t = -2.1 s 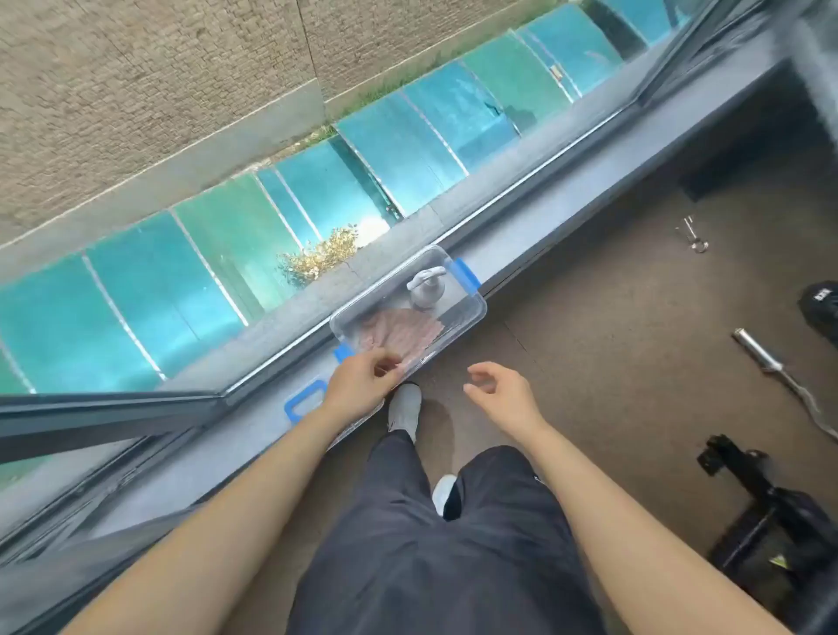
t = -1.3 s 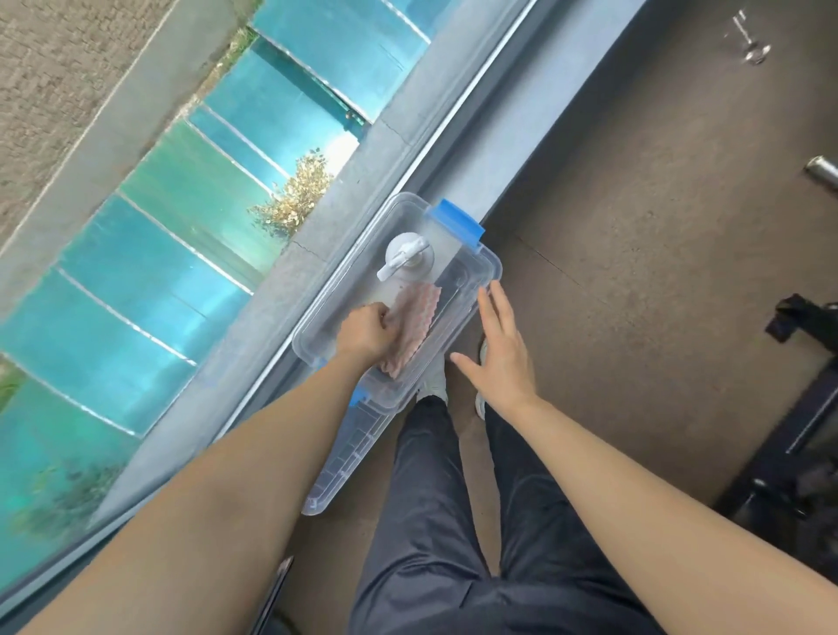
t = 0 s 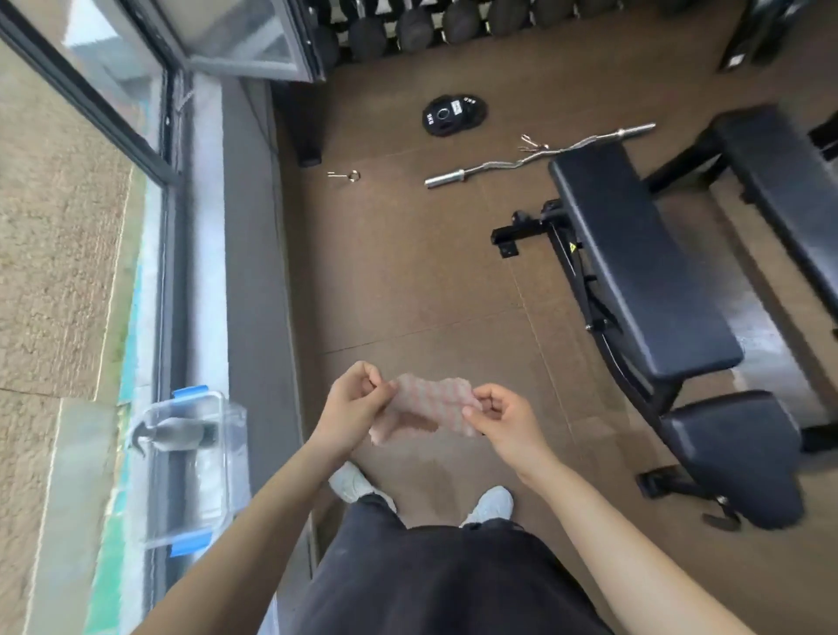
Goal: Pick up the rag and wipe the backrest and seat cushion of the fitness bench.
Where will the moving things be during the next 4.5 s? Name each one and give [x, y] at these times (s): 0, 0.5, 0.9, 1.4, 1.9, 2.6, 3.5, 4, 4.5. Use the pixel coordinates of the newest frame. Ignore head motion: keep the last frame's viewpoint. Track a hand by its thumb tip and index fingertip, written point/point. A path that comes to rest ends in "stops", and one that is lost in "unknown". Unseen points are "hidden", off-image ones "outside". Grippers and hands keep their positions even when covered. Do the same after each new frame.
pink striped rag: [427, 403] [649, 421] [730, 362] [803, 419] outside [760, 443] [773, 428] [784, 449] [783, 479]
left hand: [391, 387]/[376, 392] [620, 400]/[618, 404] [724, 375]/[717, 371] [768, 405]/[775, 400] [819, 411]/[818, 412] [692, 417]/[695, 408] [687, 420]/[698, 408] [687, 428]/[690, 409] [685, 437]/[689, 409]
right hand: [463, 413]/[465, 407] [649, 444]/[668, 426] [699, 384]/[719, 384] [803, 452]/[813, 442] outside [732, 431]/[751, 421] [733, 414]/[750, 402] [744, 434]/[764, 428] [742, 462]/[763, 455]

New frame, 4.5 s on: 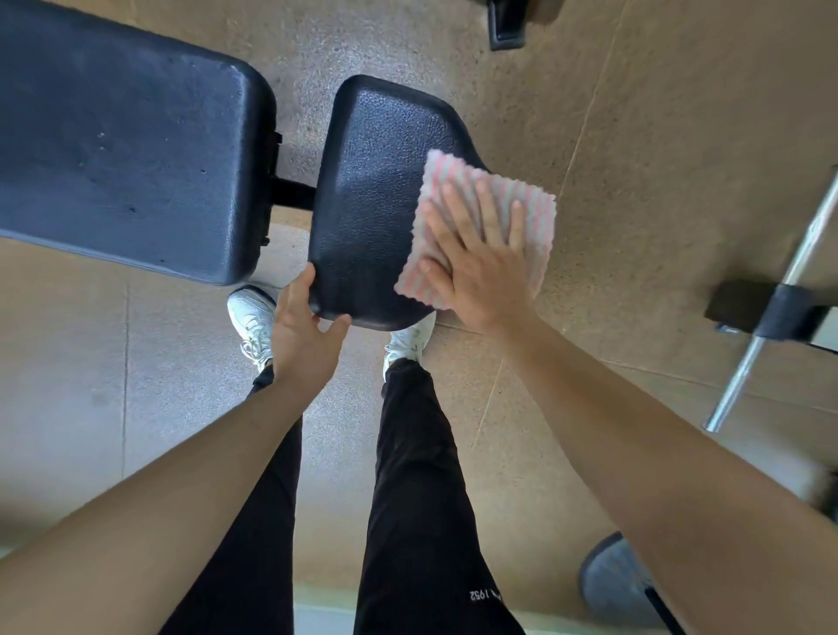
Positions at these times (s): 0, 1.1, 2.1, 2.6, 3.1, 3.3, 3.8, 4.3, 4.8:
pink striped rag: [477, 232] [556, 205] [475, 126] [365, 68] [324, 68] [322, 84] [312, 186] [326, 177] [304, 276]
left hand: [345, 317]/[309, 267] [348, 315]/[309, 268] [347, 317]/[311, 267] [335, 317]/[310, 266] [326, 308]/[309, 263] [315, 290]/[305, 255] [289, 211]/[298, 190] [339, 219]/[330, 170] [332, 322]/[308, 272]
right hand: [426, 258]/[437, 204] [557, 196]/[539, 196] [441, 91]/[452, 118] [319, 37]/[355, 75] [330, 168]/[329, 136] [345, 204]/[326, 157] [349, 283]/[312, 248] [416, 285]/[414, 210] [416, 283]/[419, 213]

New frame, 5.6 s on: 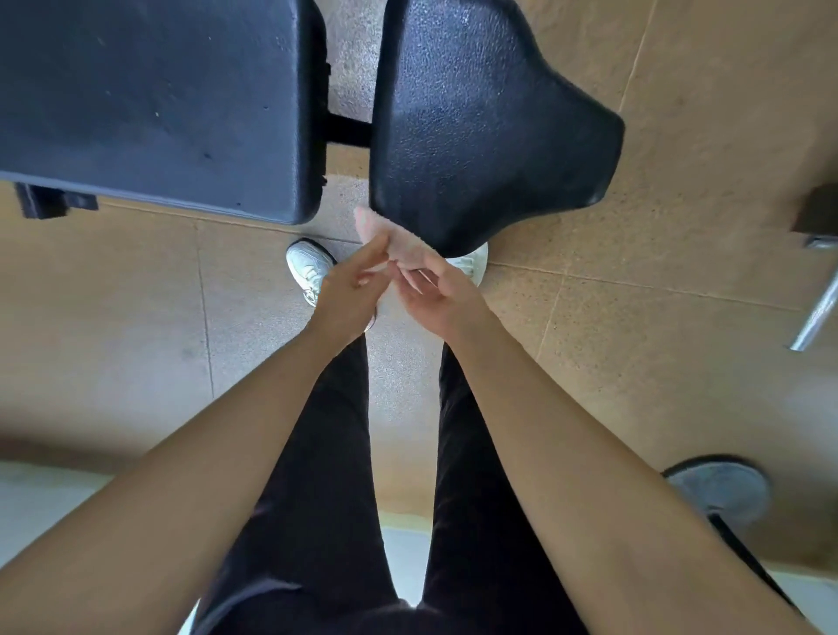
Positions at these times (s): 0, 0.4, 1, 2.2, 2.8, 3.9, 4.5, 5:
pink striped rag: [397, 241] [445, 255] [603, 206] [347, 320] [46, 207] outside [189, 65] [200, 38]
left hand: [388, 269]/[386, 233] [398, 252]/[395, 201] [410, 263]/[401, 204] [312, 309]/[315, 264] [10, 235]/outside outside [52, 43]/[45, 21] [148, 182]/[93, 119]
right hand: [406, 259]/[401, 253] [453, 258]/[460, 263] [617, 207]/[617, 202] [351, 311]/[333, 303] [81, 165]/[67, 163] outside [272, 41]/[268, 2] [201, 83]/[177, 17]

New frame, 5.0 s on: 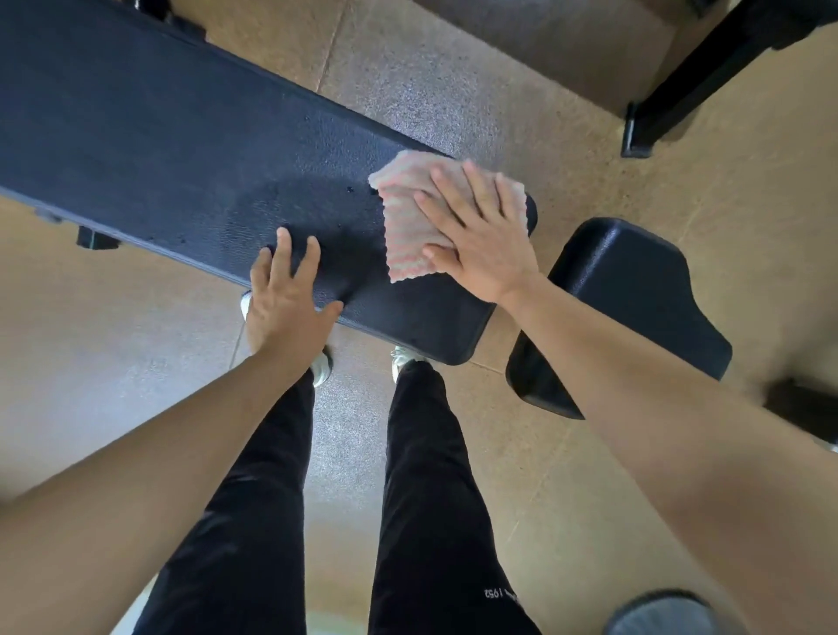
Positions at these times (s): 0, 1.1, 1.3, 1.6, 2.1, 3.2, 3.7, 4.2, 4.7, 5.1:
pink striped rag: [443, 213] [395, 178] [361, 159] [346, 180] [298, 209] [213, 209] [125, 59] [127, 169] [42, 24] [8, 86]
left hand: [335, 304]/[309, 242] [316, 301]/[297, 250] [297, 290]/[272, 242] [246, 266]/[193, 204] [232, 269]/[190, 199] [130, 235]/[56, 164] [119, 235]/[52, 165] [5, 209]/outside outside outside
right hand: [429, 246]/[426, 192] [369, 212]/[382, 157] [342, 181]/[361, 121] [312, 233]/[313, 177] [270, 261]/[265, 209] [198, 270]/[174, 224] [108, 83]/[108, 16] [115, 263]/[82, 201] [25, 72]/[15, 1] outside

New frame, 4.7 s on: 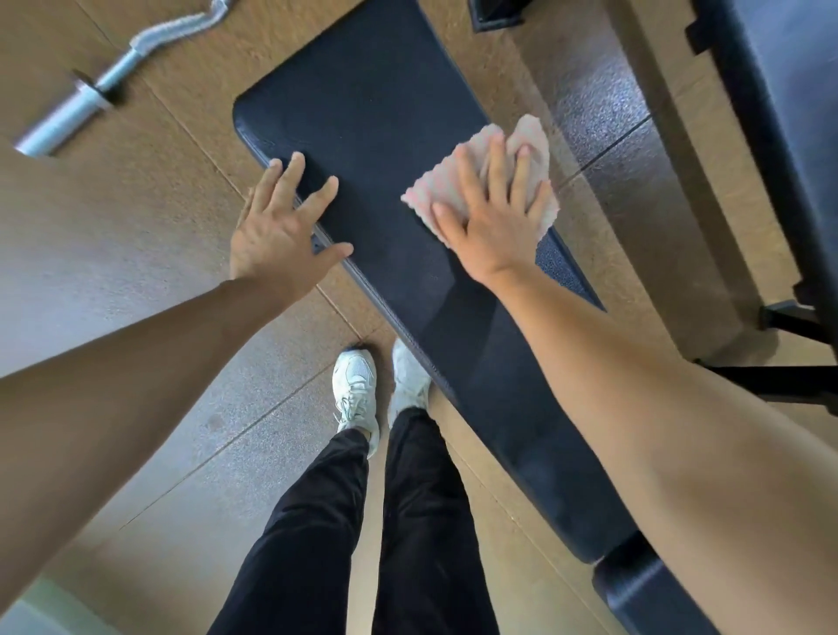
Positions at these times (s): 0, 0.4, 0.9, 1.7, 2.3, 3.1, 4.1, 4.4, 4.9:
pink striped rag: [482, 183] [424, 204] [434, 162] [353, 152] [377, 25] [277, 83] [382, 29] outside [457, 25]
left hand: [346, 242]/[326, 176] [344, 239]/[328, 178] [291, 187]/[280, 139] [250, 162]/[242, 98] [236, 162]/[241, 96] [265, 135]/[262, 78] [395, 14]/outside outside [459, 61]/[484, 51]
right hand: [442, 201]/[467, 152] [360, 258]/[373, 201] [387, 203]/[397, 148] [284, 200]/[289, 140] [330, 29]/outside [306, 111]/[304, 83] [420, 185]/[475, 141] [421, 187]/[476, 138] [444, 204]/[482, 144]

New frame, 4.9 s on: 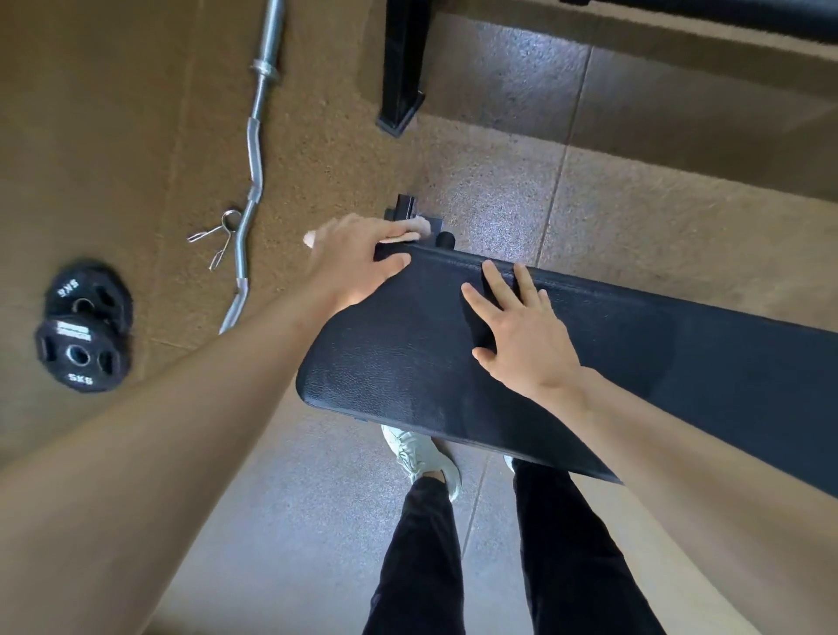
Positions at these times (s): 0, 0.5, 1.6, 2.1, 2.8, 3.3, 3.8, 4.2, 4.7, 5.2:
pink striped rag: [386, 230] [420, 228] [657, 278] [711, 280] outside outside outside outside outside outside
left hand: [406, 250]/[417, 224] [477, 286]/[466, 247] [646, 334]/[660, 282] [728, 366]/[723, 320] [815, 387]/outside outside outside outside outside [814, 509]/outside
right hand: [475, 345]/[468, 280] [589, 396]/[637, 336] [789, 451]/outside [763, 476]/[837, 450] outside outside outside outside outside outside

